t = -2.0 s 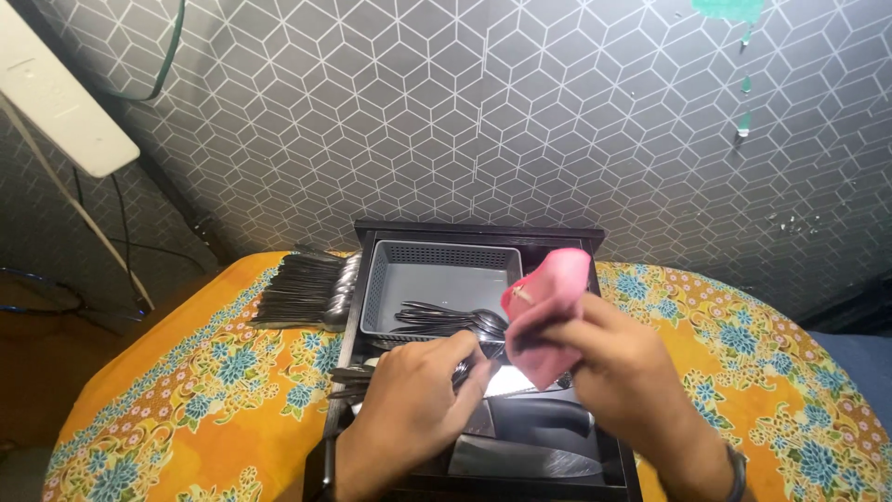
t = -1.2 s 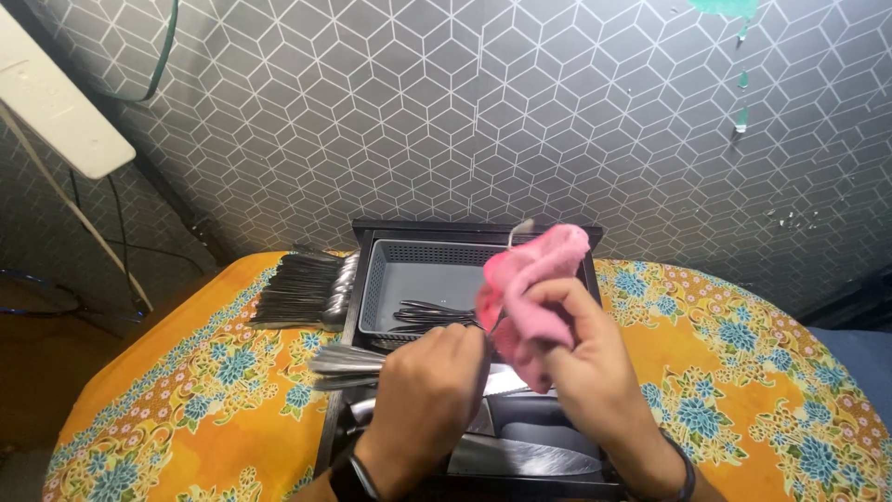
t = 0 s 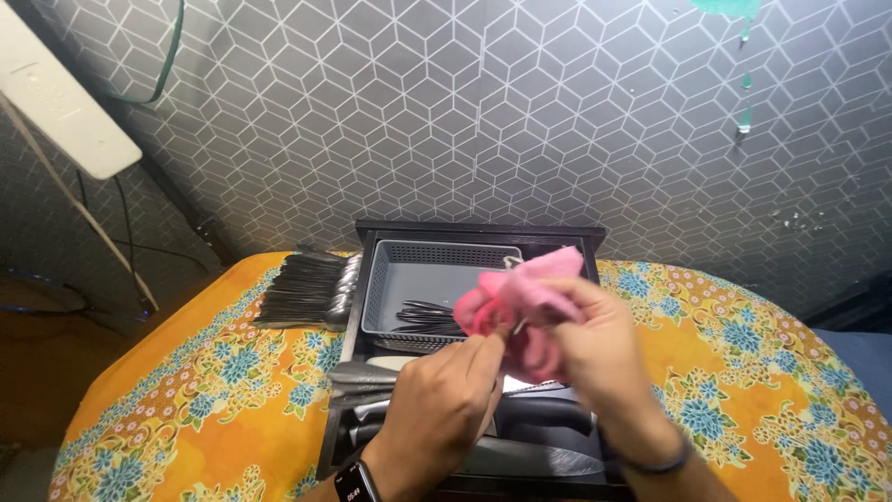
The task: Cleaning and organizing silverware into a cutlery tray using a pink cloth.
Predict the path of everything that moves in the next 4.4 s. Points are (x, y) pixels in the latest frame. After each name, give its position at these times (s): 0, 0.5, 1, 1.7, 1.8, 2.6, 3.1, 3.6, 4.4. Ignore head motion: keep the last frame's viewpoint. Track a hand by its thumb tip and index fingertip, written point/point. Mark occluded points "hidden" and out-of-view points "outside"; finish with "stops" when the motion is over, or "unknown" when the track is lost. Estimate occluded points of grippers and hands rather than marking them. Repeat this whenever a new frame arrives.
pink cloth: (523, 304) (534, 300) (556, 298) (567, 300) (567, 300) (591, 294) (586, 296) (591, 296) (571, 297)
bunch of metal spoons: (368, 381) (366, 374) (375, 371) (369, 367) (365, 364) (360, 356) (373, 356) (375, 363) (383, 372)
metal spoon: (519, 328) (525, 328) (537, 319) (546, 314) (545, 308) (560, 302) (562, 304) (569, 317) (557, 323)
left hand: (500, 374)/(501, 336) (504, 377)/(514, 325) (519, 377)/(524, 331) (511, 371)/(521, 328) (507, 362)/(517, 319) (493, 358)/(519, 312) (502, 362)/(527, 313) (511, 378)/(534, 329) (518, 384)/(534, 335)
right hand: (540, 328)/(525, 286) (543, 292)/(531, 283) (578, 286)/(560, 270) (592, 267)/(582, 246) (585, 274)/(575, 254) (627, 256)/(607, 239) (616, 268)/(608, 251) (628, 264)/(618, 243) (594, 280)/(587, 256)

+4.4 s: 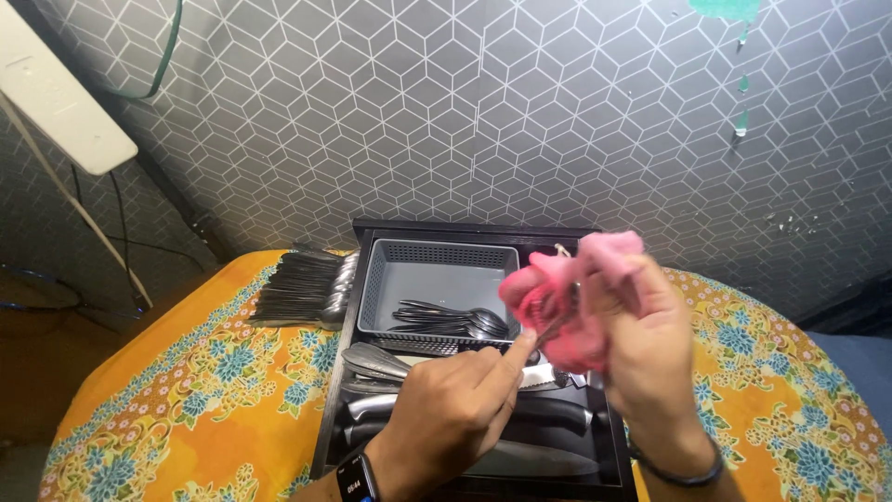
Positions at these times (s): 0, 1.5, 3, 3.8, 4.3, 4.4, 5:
pink cloth: (569, 297) (469, 435) (462, 436) (453, 424) (455, 429) (456, 439) (477, 436)
bunch of metal spoons: (381, 370) (324, 367) (311, 365) (324, 367) (317, 372) (331, 381) (426, 343)
metal spoon: (555, 322) (435, 346) (438, 342) hidden hidden hidden (466, 328)
left hand: (515, 383)/(531, 334) (440, 296)/(424, 315) (442, 300)/(424, 320) (471, 318)/(439, 339) (463, 315)/(439, 336) (461, 312)/(454, 313) (487, 362)/(489, 302)
right hand: (592, 280)/(586, 256) (500, 456)/(469, 456) (494, 458)/(461, 454) (477, 440)/(450, 430) (480, 446)/(455, 431) (481, 447)/(451, 438) (511, 442)/(477, 443)

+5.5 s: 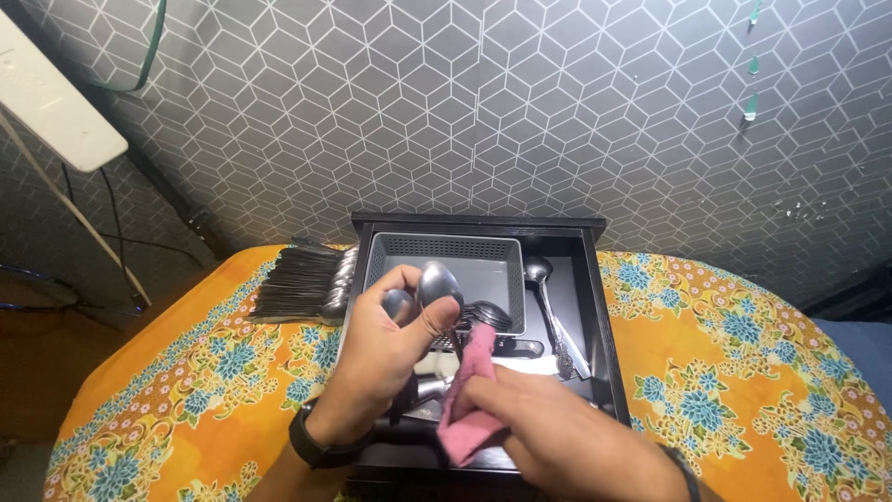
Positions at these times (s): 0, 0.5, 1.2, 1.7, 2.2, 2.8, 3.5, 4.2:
pink cloth: (470, 404) (477, 408) (495, 402) (501, 441) (560, 271) stops
bunch of metal spoons: (397, 308) (397, 316) (443, 332) (320, 289) (280, 356) (326, 305) (405, 267) (391, 281)
metal spoon: (442, 300) (442, 305) (482, 321) (368, 271) (405, 268) (464, 293) hidden hidden
left hand: (452, 305)/(441, 300) (452, 318)/(444, 308) (492, 342)/(489, 330) (373, 264)/(375, 264) (417, 277)/(391, 254) (444, 290)/(454, 280) (488, 281)/(491, 274) (487, 299)/(490, 281)
right hand: (510, 430)/(459, 413) (516, 433)/(469, 418) (533, 424)/(492, 413) (541, 455)/(497, 456) (574, 246)/(567, 230) (568, 249)/(560, 237) (567, 255)/(558, 239) (566, 257)/(557, 242)

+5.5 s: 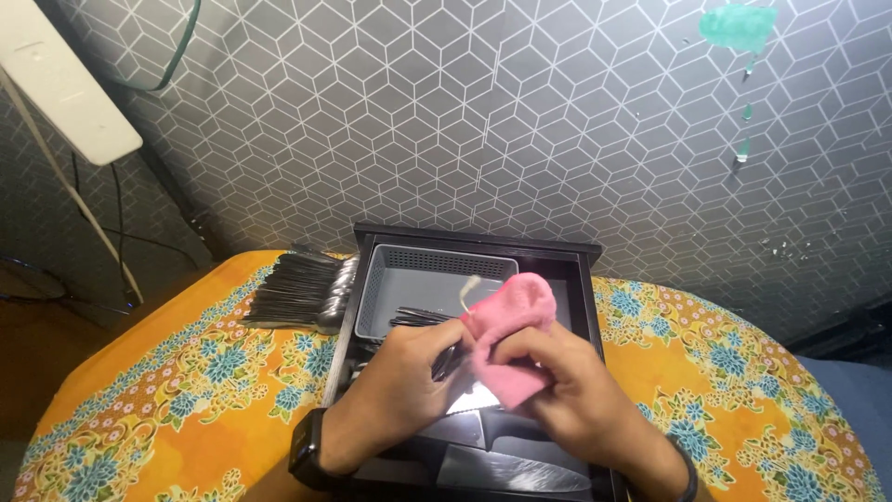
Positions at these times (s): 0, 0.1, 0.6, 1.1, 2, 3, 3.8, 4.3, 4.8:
pink cloth: (511, 329) (519, 346) (511, 342) (515, 333) (508, 319) (523, 349) (528, 303) (525, 329) (531, 317)
bunch of metal spoons: (445, 363) (449, 368) (448, 363) (472, 371) (363, 396) (357, 390) (363, 399) (476, 401) (374, 397)
left hand: (481, 372)/(469, 357) (493, 379)/(479, 368) (497, 373)/(462, 372) (502, 373)/(504, 352) (475, 376)/(471, 361) (487, 372)/(483, 363) (494, 380)/(481, 375) (507, 402)/(499, 401) (517, 406)/(507, 403)
right hand: (509, 387)/(496, 362) (515, 379)/(512, 373) (526, 373)/(514, 369) (523, 357)/(503, 349) (519, 341)/(507, 335) (526, 343)/(513, 335) (550, 313)/(546, 296) (521, 337)/(517, 329) (533, 320)/(528, 307)

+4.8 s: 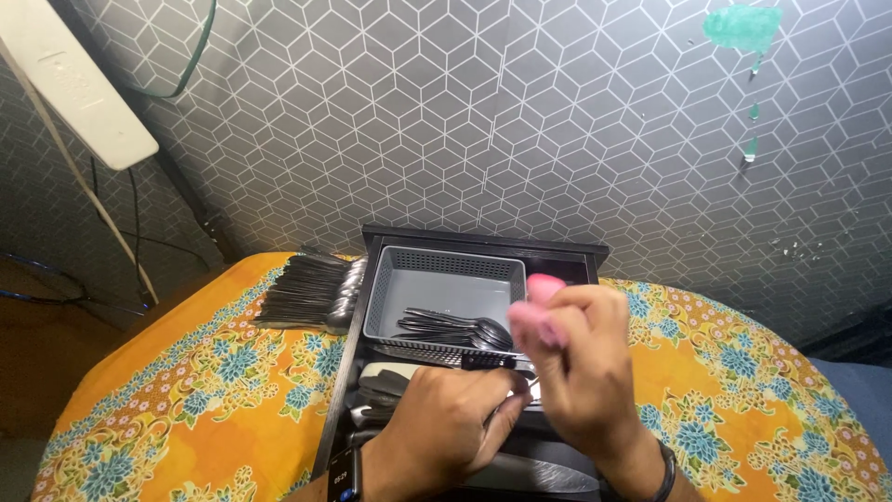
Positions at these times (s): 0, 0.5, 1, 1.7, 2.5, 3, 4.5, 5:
pink cloth: (537, 315) (570, 321) (549, 305) (553, 318) (557, 329) (555, 337) (580, 330) (577, 340)
bunch of metal spoons: (382, 395) (383, 402) (369, 379) (375, 391) (378, 392) stops
left hand: (523, 404)/(513, 401) (532, 425)/(525, 415) (512, 394)/(507, 376) (522, 405)/(511, 396) (523, 414)/(514, 407) (525, 423)/(521, 405) (536, 433)/(531, 409) (525, 435)/(532, 405)
right hand: (539, 319)/(534, 306) (538, 343)/(560, 327) (572, 336)/(561, 323) (546, 334)/(571, 338) (580, 327)/(578, 330) (546, 347)/(564, 343) (605, 310)/(588, 308) (594, 342)/(565, 336)

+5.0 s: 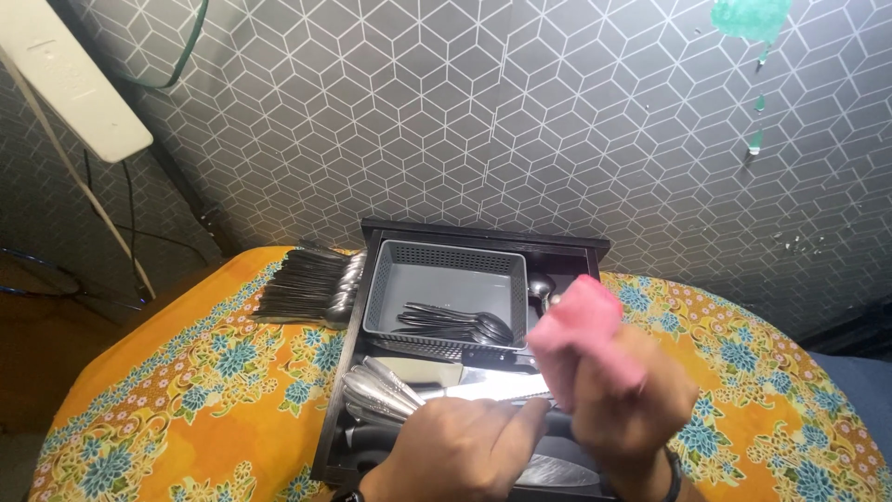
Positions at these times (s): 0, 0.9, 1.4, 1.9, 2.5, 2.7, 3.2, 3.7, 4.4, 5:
pink cloth: (580, 335) (571, 339) (596, 341) (595, 337) (594, 339) (592, 340) (591, 340) (588, 336) (579, 336) (574, 345)
left hand: (527, 430)/(534, 400) (515, 425)/(538, 381) (523, 438)/(557, 397) (519, 436)/(550, 394) (518, 438)/(550, 388) (519, 438)/(552, 385) (517, 436)/(553, 388) (517, 436)/(552, 389) (517, 436)/(548, 389) (516, 434)/(546, 383)
right hand: (597, 336)/(568, 331) (570, 359)/(578, 341) (628, 352)/(600, 339) (638, 329)/(602, 324) (614, 351)/(575, 344) (620, 344)/(597, 332) (592, 384)/(575, 351) (629, 344)/(603, 340) (629, 336)/(593, 329) (602, 354)/(576, 347)

